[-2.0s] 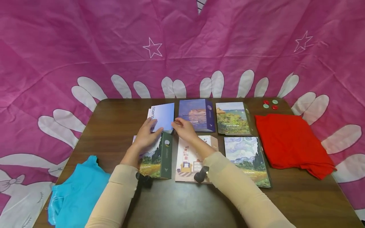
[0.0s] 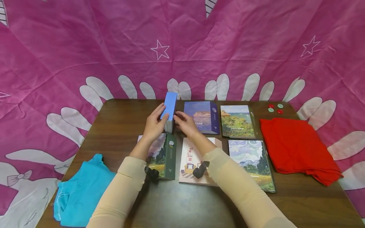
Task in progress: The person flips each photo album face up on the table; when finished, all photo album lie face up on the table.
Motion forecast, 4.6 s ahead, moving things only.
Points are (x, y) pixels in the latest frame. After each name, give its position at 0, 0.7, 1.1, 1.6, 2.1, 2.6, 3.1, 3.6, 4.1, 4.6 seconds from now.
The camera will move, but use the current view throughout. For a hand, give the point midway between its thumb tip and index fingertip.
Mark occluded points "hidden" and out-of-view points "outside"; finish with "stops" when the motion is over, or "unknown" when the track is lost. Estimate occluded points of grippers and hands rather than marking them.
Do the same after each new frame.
light blue Polaroid album: (169, 111) (164, 118) stops
purple seascape photo album: (201, 117) (201, 117) (201, 117) (201, 117) (201, 117) (201, 117) (201, 116) (206, 112) (209, 112) (204, 112)
left hand: (164, 109) (151, 118) (153, 115) (174, 112) (187, 118) (190, 118) (192, 122) (201, 121) (205, 113) (198, 109)
right hand: (173, 113) (170, 120) (172, 120) (193, 111) (214, 111) (214, 115) (213, 115) (212, 111) (218, 106) (209, 109)

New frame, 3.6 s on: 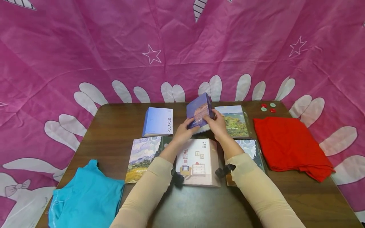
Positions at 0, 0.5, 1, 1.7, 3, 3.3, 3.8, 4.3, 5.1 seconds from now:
purple seascape photo album: (200, 113) (202, 113) (198, 113) (196, 118) (193, 121) stops
green coastal landscape photo album: (233, 122) (233, 122) (233, 122) (233, 122) (233, 122) (233, 122) (233, 122) (236, 121) (239, 116)
left hand: (195, 122) (199, 114) (191, 111) (182, 114) (192, 119) (206, 121) (222, 124) (229, 127) (239, 124)
right hand: (206, 112) (211, 107) (202, 111) (204, 118) (220, 111) (233, 110) (246, 115) (247, 115) (253, 106)

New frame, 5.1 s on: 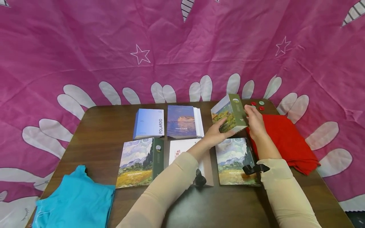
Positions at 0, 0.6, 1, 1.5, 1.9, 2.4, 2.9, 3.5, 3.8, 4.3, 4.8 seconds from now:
green coastal landscape photo album: (229, 115) (215, 114) (209, 113) (225, 117) (224, 121) stops
left hand: (230, 123) (212, 111) (204, 109) (213, 115) (213, 117) (201, 117) (183, 124) (160, 139) (146, 146) (130, 154) (136, 156)
right hand: (243, 105) (223, 108) (217, 116) (232, 116) (233, 119) (226, 116) (211, 124) (186, 141) (174, 148) (157, 158) (157, 155)

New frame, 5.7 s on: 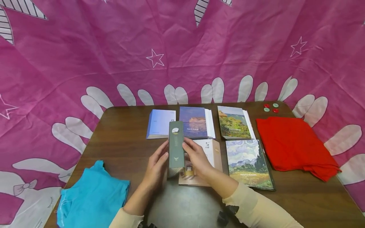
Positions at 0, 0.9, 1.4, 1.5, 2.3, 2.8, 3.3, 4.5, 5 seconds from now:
wheat field painting photo album: (176, 149) (155, 155) (158, 158) (158, 158) (155, 158) stops
pale pink room illustration photo album: (201, 163) (201, 163) (201, 163) (201, 163) (201, 163) (200, 163) (204, 161) (218, 152) (193, 154)
left hand: (166, 147) (137, 148) (139, 151) (139, 152) (162, 145) (181, 153) (194, 159) (207, 148) (183, 148)
right hand: (180, 141) (168, 152) (168, 156) (168, 156) (199, 141) (217, 145) (217, 150) (228, 136) (208, 145)

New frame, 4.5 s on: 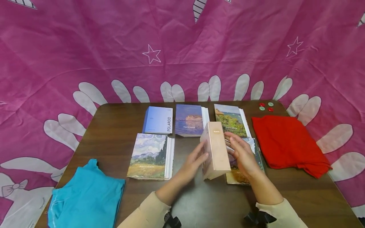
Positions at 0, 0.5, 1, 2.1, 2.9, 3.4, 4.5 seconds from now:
pale pink room illustration photo album: (215, 151) (190, 153) (199, 156) stops
wheat field painting photo album: (245, 161) (245, 161) (245, 161) (245, 161) (245, 162) (251, 159) (234, 160)
left hand: (204, 147) (180, 146) (183, 150) (215, 146) (235, 159) (238, 159) (223, 153)
right hand: (226, 135) (205, 144) (207, 145) (232, 141) (254, 149) (266, 146) (243, 151)

